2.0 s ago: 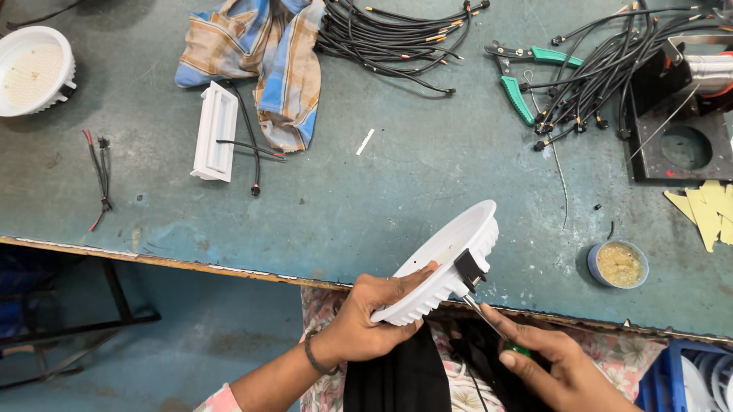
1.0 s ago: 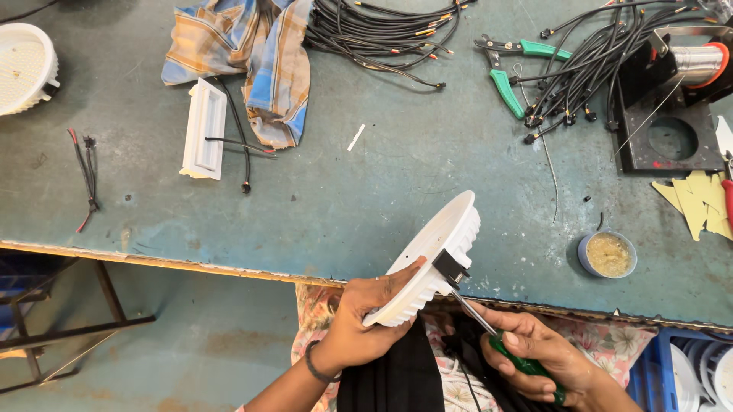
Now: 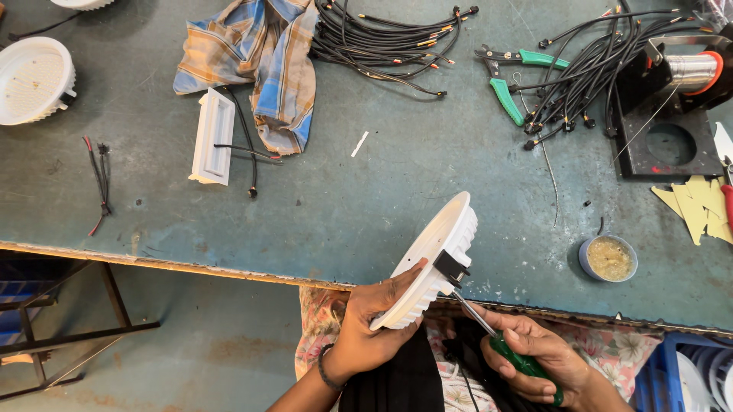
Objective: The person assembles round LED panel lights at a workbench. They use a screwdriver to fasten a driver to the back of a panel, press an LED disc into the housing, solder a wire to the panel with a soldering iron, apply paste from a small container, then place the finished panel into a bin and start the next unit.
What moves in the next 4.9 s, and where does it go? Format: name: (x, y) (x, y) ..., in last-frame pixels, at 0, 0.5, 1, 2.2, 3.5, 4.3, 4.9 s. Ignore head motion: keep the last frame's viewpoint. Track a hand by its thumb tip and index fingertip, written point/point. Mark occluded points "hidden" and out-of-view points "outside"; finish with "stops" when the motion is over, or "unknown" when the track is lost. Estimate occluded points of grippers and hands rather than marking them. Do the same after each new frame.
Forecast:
round white LED panel light: (429, 261) (429, 263) (427, 261) (363, 211) (290, 62) (337, 66) (461, 138)
green-handled screwdriver: (505, 344) (502, 348) (499, 345) (468, 267) (536, 154) stops
left hand: (417, 319)/(427, 282) (417, 321)/(426, 288) (413, 318)/(424, 277) (357, 254)/(353, 223) (306, 51)/(277, 32) (348, 95)/(326, 62) (440, 194)/(444, 169)
right hand: (510, 328)/(462, 306) (506, 331)/(463, 311) (498, 330)/(462, 308) (476, 299)/(471, 263) unknown

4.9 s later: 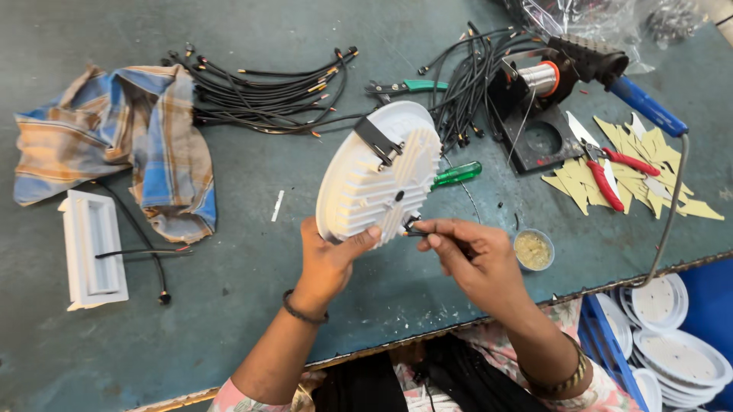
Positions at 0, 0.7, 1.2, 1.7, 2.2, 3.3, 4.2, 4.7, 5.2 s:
round white LED panel light: (378, 174) (360, 181) (360, 189) (393, 200) (397, 200) (394, 196) (393, 196) (406, 199) (389, 194)
short black cable with connector: (429, 233) (439, 290) (558, 262) (456, 235) (461, 234) (448, 234) (447, 232) (446, 289) (500, 269)
left hand: (375, 232)/(371, 207) (361, 235)/(353, 201) (359, 242)/(349, 205) (389, 252)/(388, 227) (396, 249)/(394, 223) (397, 251)/(396, 232) (398, 249)/(395, 236) (401, 253)/(403, 220) (392, 240)/(386, 225)
right hand: (434, 240)/(423, 229) (447, 294)/(447, 288) (540, 260)/(536, 248) (431, 227)/(436, 223) (432, 222)/(440, 220) (422, 221)/(430, 219) (421, 216)/(428, 216) (424, 213)/(427, 226) (411, 211)/(413, 204)

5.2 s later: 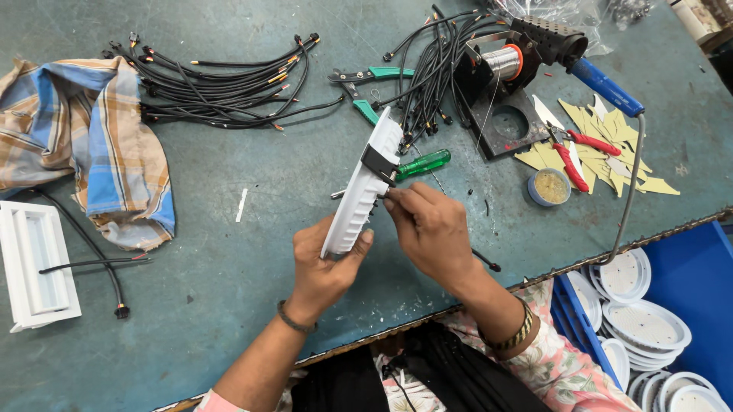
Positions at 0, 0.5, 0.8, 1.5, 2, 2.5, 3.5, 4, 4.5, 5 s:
round white LED panel light: (364, 185) (366, 183) (364, 184) (406, 209) (420, 213) (414, 204) (416, 205) (411, 208) (406, 206) (416, 214)
left hand: (369, 232)/(363, 216) (371, 233)/(366, 225) (370, 232)/(365, 224) (400, 261)/(419, 247) (409, 269)/(430, 254) (408, 261)/(427, 244) (405, 256)/(426, 240) (402, 258)/(421, 241) (398, 254)/(418, 237) (414, 264)/(427, 245)
right hand: (388, 201)/(389, 194) (388, 201)/(396, 205) (390, 203)/(395, 206) (430, 190)/(399, 179) (437, 205)/(409, 192) (441, 197)/(414, 184) (434, 201)/(412, 186) (427, 197)/(407, 182) (418, 200)/(400, 185) (425, 201)/(409, 184)

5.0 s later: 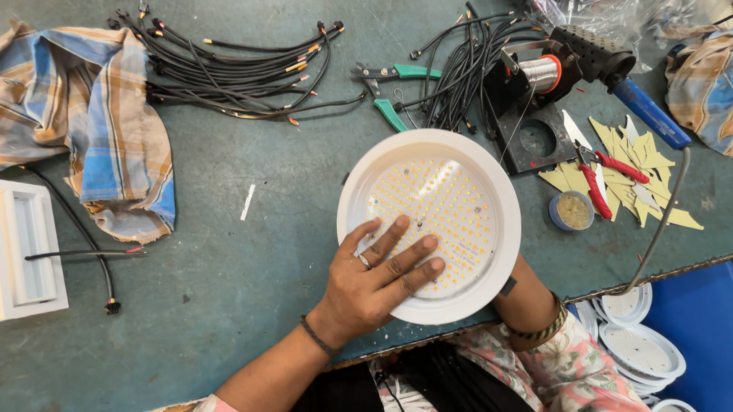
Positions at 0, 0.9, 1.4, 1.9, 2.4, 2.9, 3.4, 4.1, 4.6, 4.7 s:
round white LED panel light: (428, 225) (396, 202) (415, 231) (419, 231) (408, 240) (394, 237) (387, 242) (371, 219) stops
short black cable with connector: hidden hidden (490, 285) (455, 309) (422, 333) (414, 333) (395, 353) (375, 308) stops
left hand: (423, 280)/(439, 263) (389, 259)/(416, 231) (409, 274)/(424, 262) (401, 272)/(406, 269) (363, 245)/(388, 228) (392, 247)/(389, 233) (380, 238)/(375, 235) (366, 219)/(364, 215) (361, 216)/(357, 213) (362, 218)/(357, 208)
right hand: (437, 211)/(421, 192) (450, 182)/(447, 159) (423, 225)/(415, 214) (422, 232)/(421, 224) (425, 239)/(422, 231) (416, 267)/(419, 260) (381, 312)/(368, 303) (370, 407)/(361, 389) outside/(372, 399) (392, 394)/(380, 383)

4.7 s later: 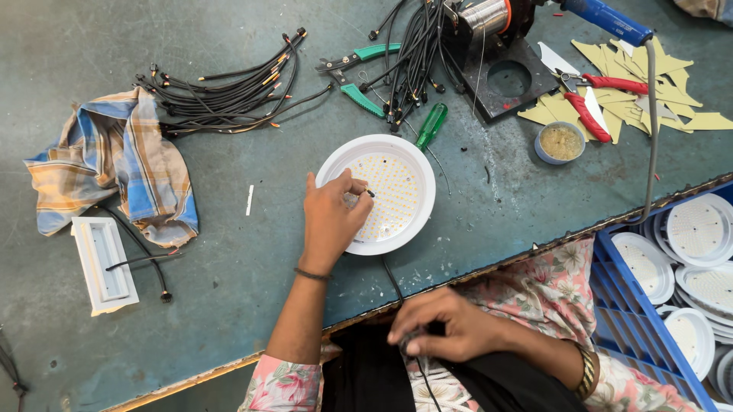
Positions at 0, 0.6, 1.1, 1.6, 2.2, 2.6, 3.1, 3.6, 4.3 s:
round white LED panel light: (373, 195) (377, 195) (379, 201) (387, 207) (388, 204) (378, 196) (370, 215) (380, 223) (380, 223)
short black cable with connector: (392, 278) (395, 282) (395, 290) (394, 297) (395, 295) (345, 277) (284, 255) (295, 277) (294, 278)
left hand: (365, 195)/(359, 187) (366, 200)/(362, 199) (368, 208)/(366, 203) (371, 211)/(366, 210) (370, 206)/(366, 200) (360, 205)/(354, 196) (379, 216)/(366, 209) (374, 230)/(375, 222) (380, 235)/(373, 227)
right hand: (410, 347)/(399, 339) (427, 238)/(417, 206) (421, 251)/(426, 223) (425, 264)/(431, 236) (423, 263)/(429, 234) (380, 267)/(391, 248) (383, 307)/(374, 300) (406, 302)/(398, 298) (406, 292)/(408, 284)

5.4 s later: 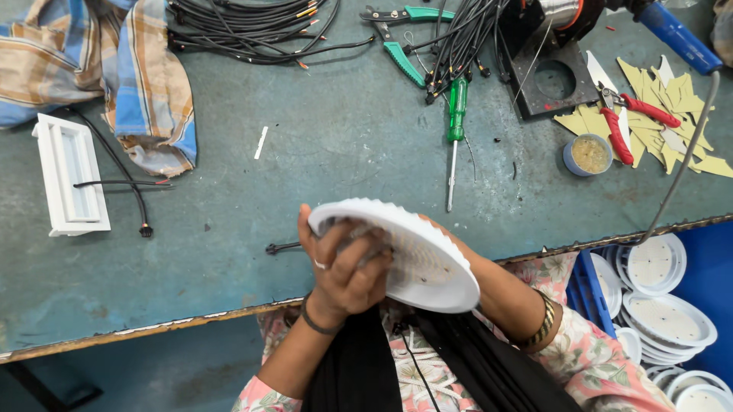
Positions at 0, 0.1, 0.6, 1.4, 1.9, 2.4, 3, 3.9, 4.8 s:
round white LED panel light: (395, 254) (398, 260) (401, 232) (390, 208) (375, 197) (371, 202) (370, 205) (364, 206) (418, 213)
short black cable with connector: (289, 246) (314, 231) (438, 156) (423, 120) (415, 115) stops
small blue tub of yellow paste: (588, 156) (588, 156) (588, 156) (588, 156) (588, 156) (588, 156) (588, 156) (588, 156) (457, 221)
left hand: (385, 250)/(384, 256) (387, 254)/(386, 260) (390, 239)/(387, 234) (382, 217)/(383, 210) (373, 202)/(373, 198) (364, 213)/(367, 208) (365, 213)/(364, 211) (364, 215)/(362, 214) (407, 219)/(403, 213)
right hand: (397, 228)/(376, 227) (403, 226)/(387, 222) (397, 210)/(381, 203) (441, 198)/(423, 184) (431, 219)/(449, 169) (423, 225)/(436, 179) (421, 231)/(433, 186) (563, 199)/(641, 167) (452, 250)/(495, 171)

